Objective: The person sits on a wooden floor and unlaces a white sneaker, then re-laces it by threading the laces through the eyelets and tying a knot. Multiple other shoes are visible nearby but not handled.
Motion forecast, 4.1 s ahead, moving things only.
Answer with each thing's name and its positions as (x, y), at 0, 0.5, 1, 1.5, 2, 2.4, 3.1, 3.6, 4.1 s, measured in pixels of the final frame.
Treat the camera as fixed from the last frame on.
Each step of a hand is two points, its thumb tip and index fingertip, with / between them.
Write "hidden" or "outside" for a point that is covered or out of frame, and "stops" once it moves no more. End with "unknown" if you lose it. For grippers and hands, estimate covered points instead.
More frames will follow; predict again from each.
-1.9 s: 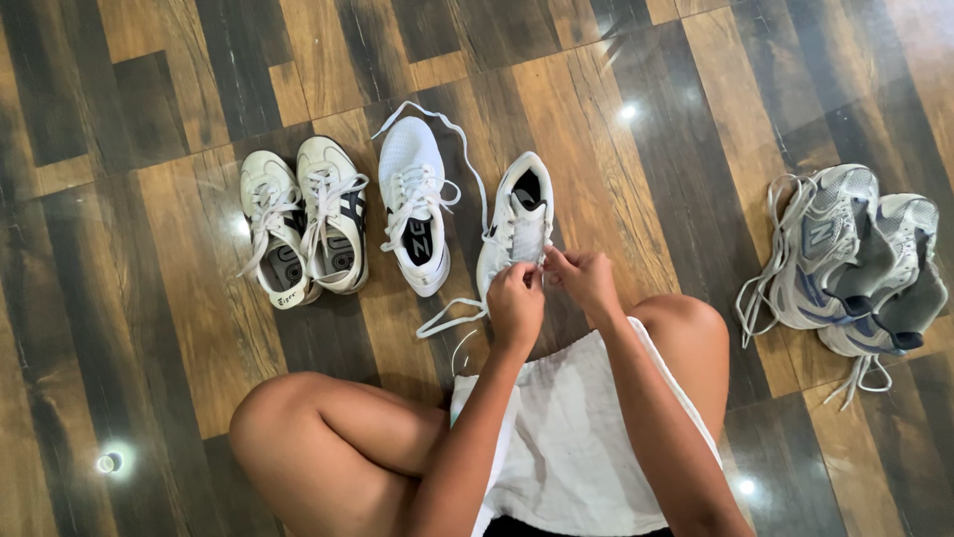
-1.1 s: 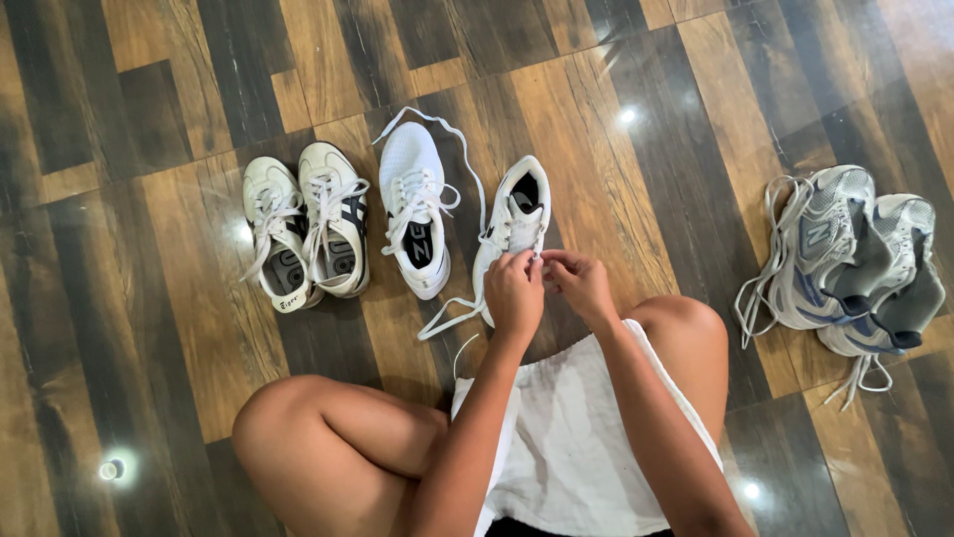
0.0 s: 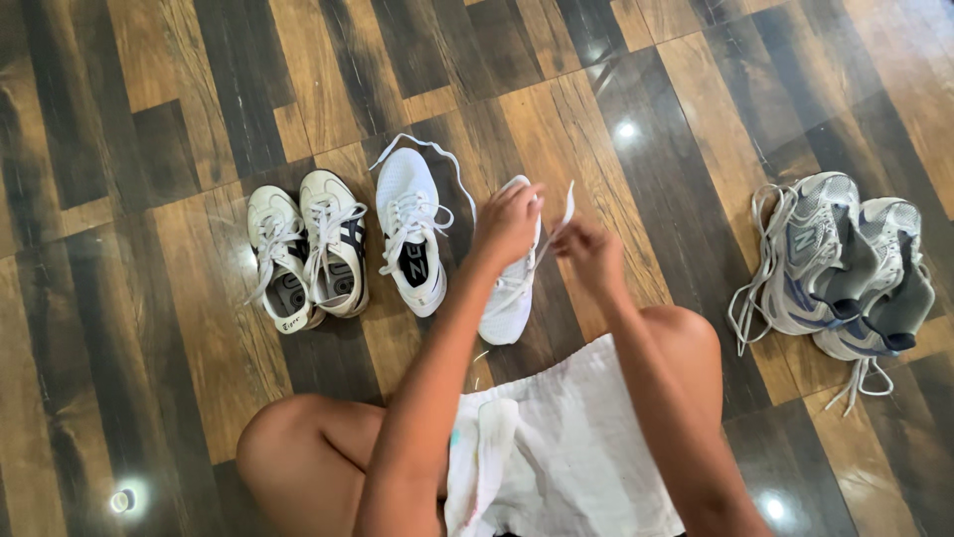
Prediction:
white shoelace: (546, 246) (586, 201) (547, 270) (539, 248) (539, 242) (522, 272) (511, 282) (517, 277) (542, 261)
left hand: (543, 200)/(542, 196) (528, 233)/(520, 231) (527, 233)/(517, 231) (526, 239)/(516, 236) (525, 239)/(515, 240) (491, 273)/(486, 262) (486, 294)/(486, 285) (493, 281)/(488, 281) (517, 287)/(510, 274)
right hand: (567, 235)/(558, 226) (714, 54)/(702, 52) (535, 292)/(537, 290) (541, 246)/(541, 247) (565, 193)/(566, 193) (566, 261)/(562, 256) (534, 281)/(535, 280) (542, 273)/(544, 270) (569, 242)/(557, 241)

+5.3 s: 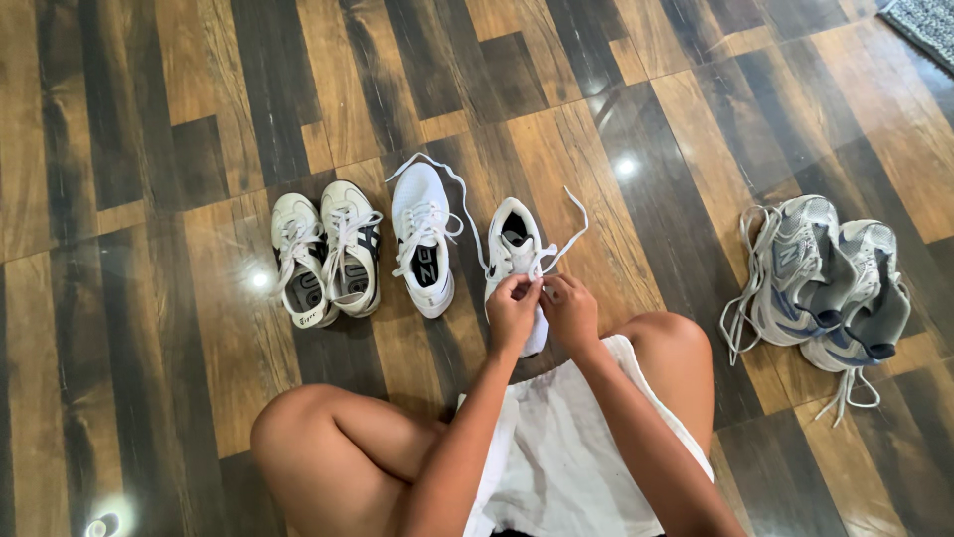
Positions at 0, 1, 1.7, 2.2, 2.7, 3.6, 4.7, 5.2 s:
white shoelace: (535, 272) (475, 263) (458, 285) (504, 300) (518, 313) (517, 299) (509, 283) (505, 279)
left hand: (538, 279)/(533, 281) (367, 217)/(373, 215) (444, 270)/(452, 264) (512, 305)/(516, 316) (537, 335)/(531, 344) (520, 269)/(515, 256) (504, 285)/(499, 278) (505, 274)/(512, 259)
right hand: (539, 292)/(542, 282) (544, 287)/(552, 287) (466, 289)/(465, 296) (526, 309)/(516, 305) (533, 306)/(523, 310) (530, 298)/(528, 298) (517, 293)/(521, 291) (512, 287)/(516, 286)

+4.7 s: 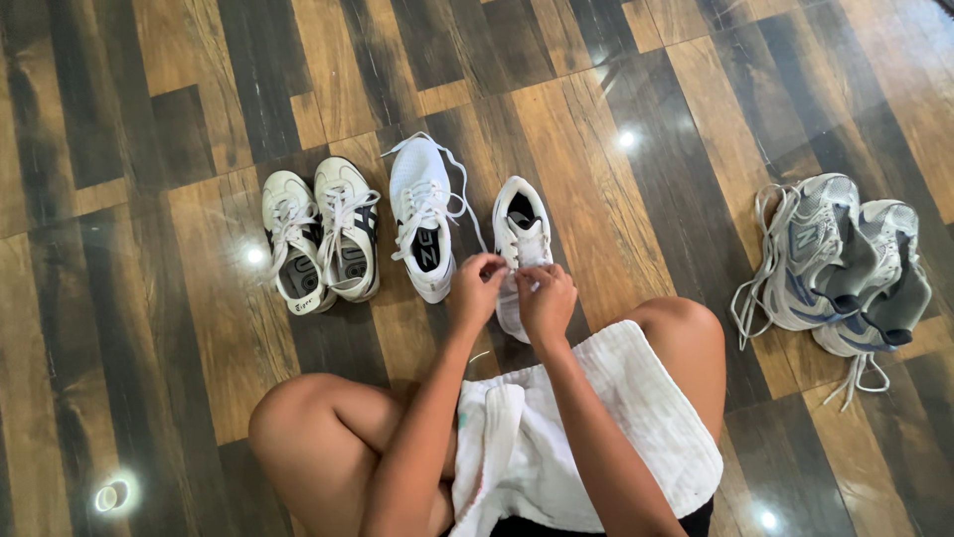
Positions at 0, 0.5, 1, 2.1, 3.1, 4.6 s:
white shoelace: (511, 268) (508, 264) (508, 265) (484, 235) (496, 251) (502, 261)
left hand: (506, 269)/(501, 261) (507, 258)/(515, 243) (506, 264)/(508, 255) (410, 142)/(417, 146) (493, 229)/(483, 229) (498, 259)/(492, 254)
right hand: (520, 277)/(523, 275) (514, 271)/(518, 269) (513, 269)/(517, 267) (523, 280)/(513, 270) (496, 325)/(546, 273) (519, 285)/(550, 248)

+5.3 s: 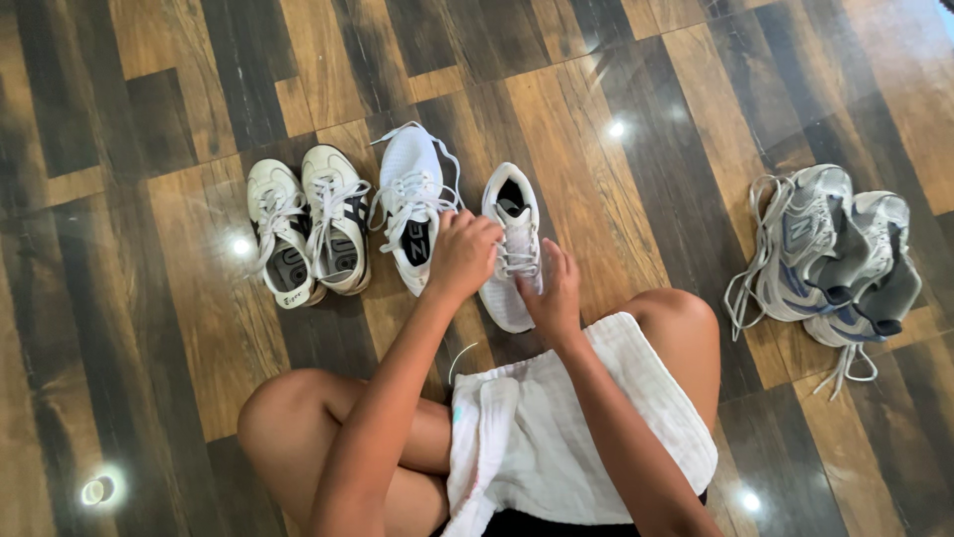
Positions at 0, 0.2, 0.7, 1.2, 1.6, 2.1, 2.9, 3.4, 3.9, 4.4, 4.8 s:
white shoelace: (499, 251) (500, 250) (497, 258) (503, 257) (504, 256) (495, 260) (476, 283) (474, 311) (431, 325) (472, 302) (479, 302)
left hand: (493, 246)/(496, 238) (490, 249)/(495, 243) (480, 253)/(486, 251) (488, 244)/(480, 246) (491, 248)/(485, 243) (495, 279)/(486, 268) (458, 300)/(443, 297) (433, 307)/(447, 300) (336, 301)/(326, 281) (471, 332)/(471, 315) (488, 346)/(489, 320)
right hand: (519, 277)/(545, 241) (522, 265)/(516, 249) (515, 262)/(513, 255) (511, 279)/(521, 241) (525, 263)/(530, 239) (512, 281)/(511, 265) (506, 282)/(504, 266) (461, 345)/(467, 336) (481, 338)/(483, 333) (486, 300)/(478, 295) (486, 314)/(497, 307)

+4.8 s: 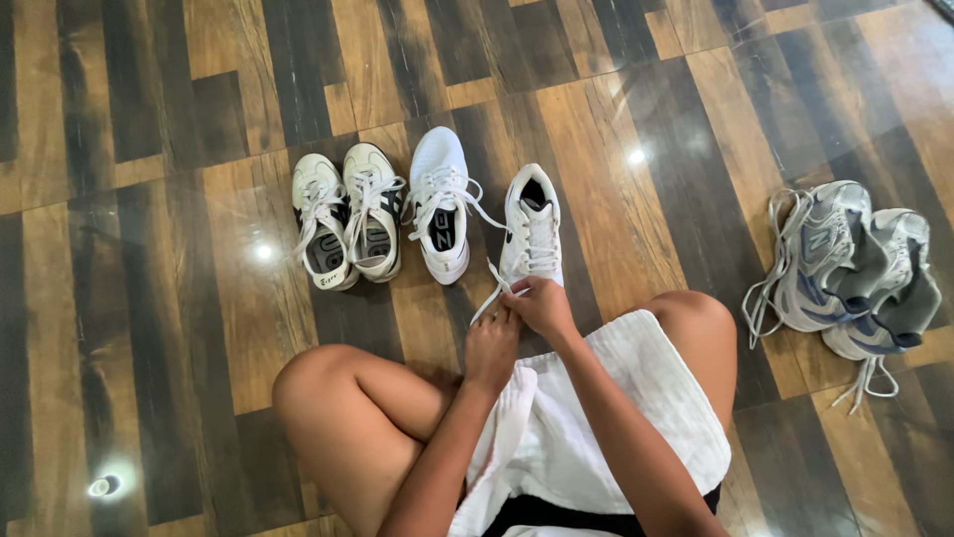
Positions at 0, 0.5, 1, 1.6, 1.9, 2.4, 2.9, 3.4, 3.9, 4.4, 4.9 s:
white shoelace: (501, 286) (516, 262) (536, 255) (544, 255) (547, 251) (544, 250) (551, 238) (546, 235) (552, 225) (544, 249) (549, 264)
left hand: (508, 327)/(510, 303) (522, 262)/(527, 259) (553, 273)/(551, 269) (561, 207)/(552, 189) (558, 217)/(550, 215) (550, 233)/(548, 227) (552, 226)/(549, 223) (549, 211)/(541, 209) (524, 204)/(523, 185) (510, 296)/(498, 295) (515, 308)/(514, 306)
right hand: (507, 298)/(517, 294) (527, 283)/(519, 286) (555, 259)/(548, 255) (553, 252)/(555, 248) (552, 249)/(558, 245) (550, 247)/(551, 250) (556, 238)/(557, 237) (546, 238)/(547, 229) (559, 224)/(559, 227) (563, 227)/(560, 232) (563, 235)/(560, 245)

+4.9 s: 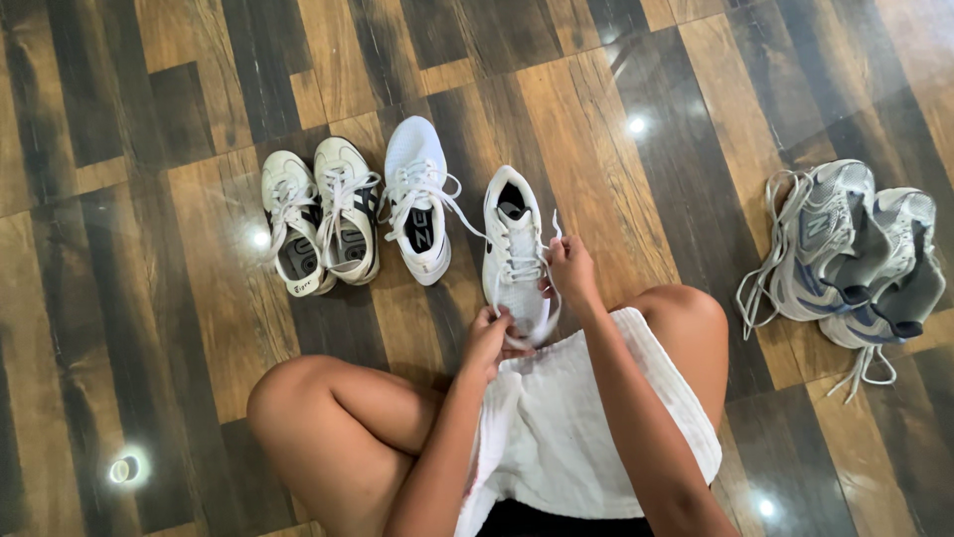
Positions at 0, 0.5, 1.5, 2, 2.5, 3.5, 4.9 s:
white shoelace: (541, 272) (524, 251) (539, 231) (511, 260) (506, 256) (514, 236) (517, 249)
left hand: (507, 319)/(506, 317) (516, 282)/(511, 237) (529, 251)/(525, 241) (513, 286)/(501, 273) (499, 269)/(483, 271) stops
right hand: (555, 242)/(552, 251) (546, 187)/(547, 185) (571, 216)/(584, 216) (521, 245)/(531, 244) (510, 240)/(535, 231) (533, 209)/(537, 208) (529, 269)/(521, 250)

